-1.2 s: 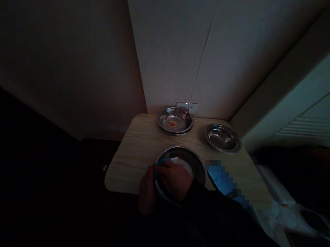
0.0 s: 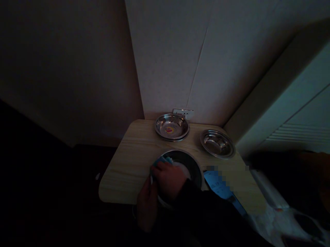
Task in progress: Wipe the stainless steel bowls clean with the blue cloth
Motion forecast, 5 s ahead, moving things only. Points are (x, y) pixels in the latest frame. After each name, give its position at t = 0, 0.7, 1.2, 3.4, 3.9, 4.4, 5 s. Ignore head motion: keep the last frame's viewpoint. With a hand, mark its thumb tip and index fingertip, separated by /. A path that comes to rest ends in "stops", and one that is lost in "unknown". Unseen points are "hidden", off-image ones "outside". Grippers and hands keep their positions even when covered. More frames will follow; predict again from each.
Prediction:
blue cloth: (162, 163) (173, 152) (173, 152) (164, 172) (169, 182) (175, 187) (168, 183)
right hand: (157, 172)/(153, 169) (171, 158)/(167, 156) (165, 161)/(162, 159) (160, 184)/(152, 178) (163, 205)/(157, 201) (165, 206)/(162, 205) (163, 204)/(159, 202)

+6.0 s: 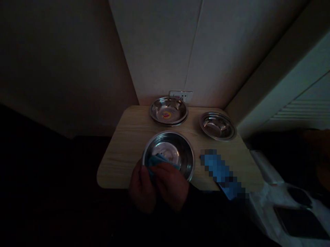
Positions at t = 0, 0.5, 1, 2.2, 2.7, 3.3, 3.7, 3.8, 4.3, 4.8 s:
blue cloth: (162, 164) (174, 168) (176, 168) (182, 164) (173, 170) (171, 170) (177, 170) (174, 172) (174, 170) (183, 164)
left hand: (142, 166)/(144, 159) (139, 162)/(140, 156) (139, 159)/(139, 154) (144, 150)/(146, 148) (144, 161)/(147, 157) (144, 158)/(147, 154) (146, 157)/(149, 154) (145, 157)/(149, 154) (144, 155)/(147, 152) (145, 153)/(149, 151)
right hand: (157, 180)/(149, 175) (167, 186)/(162, 182) (170, 186)/(164, 182) (180, 185)/(173, 181) (160, 184)/(156, 179) (157, 182)/(152, 178) (168, 186)/(162, 181) (163, 186)/(157, 180) (163, 187)/(157, 179) (177, 187)/(170, 180)

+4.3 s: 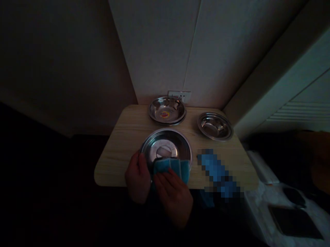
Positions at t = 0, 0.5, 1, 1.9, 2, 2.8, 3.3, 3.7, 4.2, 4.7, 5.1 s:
blue cloth: (171, 169) (180, 164) (184, 160) (180, 167) (182, 166) (165, 161) (169, 158) (171, 159) (167, 152) (177, 148) (163, 177)
left hand: (141, 155)/(144, 152) (143, 152)/(147, 150) (146, 146)/(150, 148) (141, 160)/(146, 160) (141, 160)/(146, 159) (144, 158)/(147, 155) (145, 158)/(148, 154) (142, 158)/(145, 155) (141, 158)/(145, 156) stops
right hand: (159, 186)/(153, 178) (173, 186)/(167, 179) (181, 183)/(174, 177) (175, 189)/(166, 184) (174, 189)/(165, 184) (155, 173)/(148, 166) (157, 166)/(153, 164) (161, 174)/(154, 173) (158, 165)/(153, 163) (159, 151)/(157, 152) (153, 169)/(151, 169)

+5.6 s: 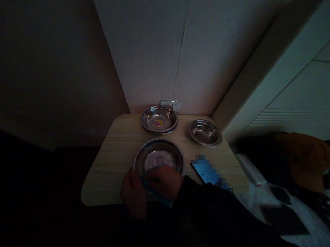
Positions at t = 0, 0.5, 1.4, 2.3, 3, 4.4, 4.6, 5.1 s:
blue cloth: (156, 191) (179, 173) (177, 180) (167, 176) hidden (161, 177) (158, 165) (190, 159)
left hand: (134, 170)/(140, 172) (134, 168)/(139, 168) (136, 167)/(142, 170) (141, 177)/(139, 169) (138, 177)/(138, 170) (139, 174)/(142, 171) (140, 174)/(140, 168) (143, 173)/(143, 166)
right hand: (150, 184)/(145, 183) (167, 198)/(166, 198) (164, 204)/(155, 195) (156, 191)/(147, 184) unknown

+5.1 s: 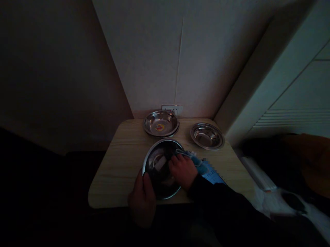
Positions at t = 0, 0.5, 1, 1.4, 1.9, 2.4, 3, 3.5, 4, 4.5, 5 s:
large stainless steel bowl: (164, 169) (164, 168) (163, 167) (158, 171) (160, 169) (162, 169) (164, 166) (167, 171) (170, 176) (169, 175) (163, 173)
blue cloth: (192, 163) (155, 177) (163, 192) (168, 198) (181, 179) (191, 147) (150, 164) (145, 179) (147, 191) (164, 159) (163, 145)
left hand: (145, 176)/(145, 169) (143, 176)/(144, 171) (142, 176)/(144, 172) (136, 176)/(138, 173) (139, 170)/(140, 166) (142, 170)/(144, 166) (140, 170)/(146, 167) unknown
right hand: (171, 168)/(169, 170) (151, 163)/(150, 162) (159, 175)/(157, 175) (161, 187)/(160, 185) (172, 171)/(170, 169) (173, 160)/(171, 163) (152, 153)/(148, 149) (144, 177)/(141, 165) (144, 179)/(138, 170) (168, 151)/(164, 147) (155, 155)/(152, 151)

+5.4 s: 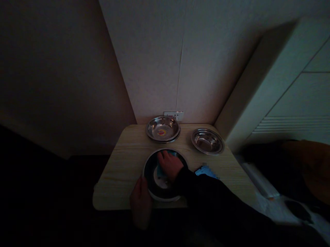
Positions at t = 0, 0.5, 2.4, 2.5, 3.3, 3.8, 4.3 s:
large stainless steel bowl: (166, 175) (163, 171) (160, 171) (160, 171) (160, 171) (159, 168) (170, 181)
blue cloth: (164, 163) (186, 165) (188, 197) (192, 193) (244, 221) (235, 220) (209, 206)
left hand: (144, 177)/(149, 176) (141, 176)/(144, 173) (173, 171)/(177, 179) (170, 173)/(173, 180) (176, 184)/(174, 172) (165, 182)/(167, 177) (158, 182)/(163, 181)
right hand: (163, 160)/(159, 157) (170, 175)/(170, 179) unknown

